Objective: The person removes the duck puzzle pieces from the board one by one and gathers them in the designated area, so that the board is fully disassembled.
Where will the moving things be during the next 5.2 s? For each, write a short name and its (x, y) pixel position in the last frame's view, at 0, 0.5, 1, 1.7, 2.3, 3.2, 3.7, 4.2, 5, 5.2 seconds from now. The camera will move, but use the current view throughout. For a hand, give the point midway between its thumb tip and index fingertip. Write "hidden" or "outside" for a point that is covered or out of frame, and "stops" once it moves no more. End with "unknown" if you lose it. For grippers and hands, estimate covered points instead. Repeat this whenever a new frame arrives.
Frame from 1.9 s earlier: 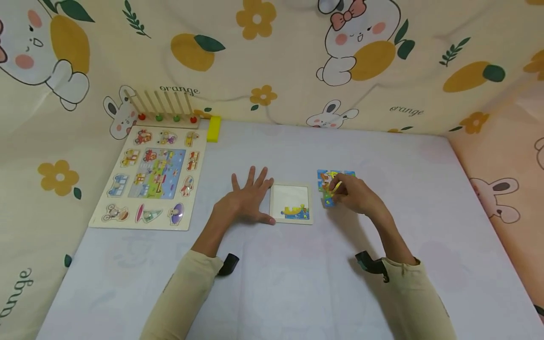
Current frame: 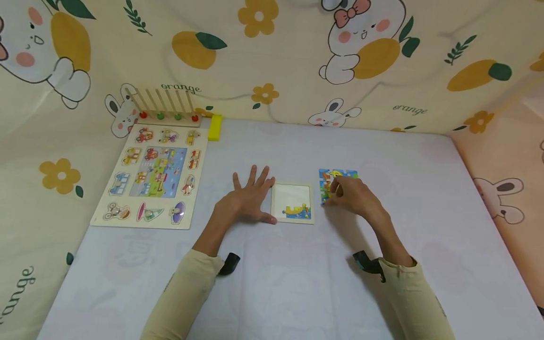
yellow-blue duck puzzle edge piece: (292, 212) (292, 212) (291, 211) (303, 200) (342, 194) (340, 200) (339, 199) hidden hidden hidden
right hand: (333, 199) (303, 211) (304, 212) (316, 198) (354, 195) (352, 206) (351, 205) (339, 200) (310, 212) (311, 210)

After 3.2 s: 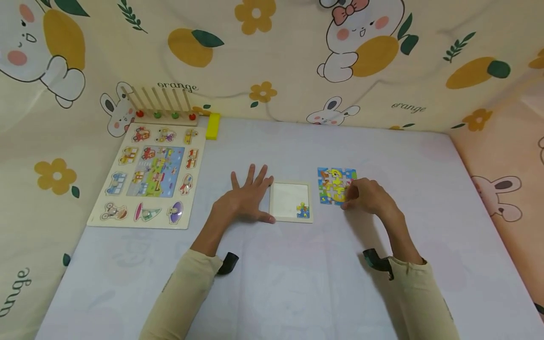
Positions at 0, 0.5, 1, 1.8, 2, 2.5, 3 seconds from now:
blue-yellow duck puzzle corner piece: (303, 212) (303, 212) (303, 212) (302, 209) (302, 210) (314, 200) (357, 192)
right hand: (351, 204) (349, 204) (337, 199) (308, 211) (310, 209) (323, 196) (364, 189)

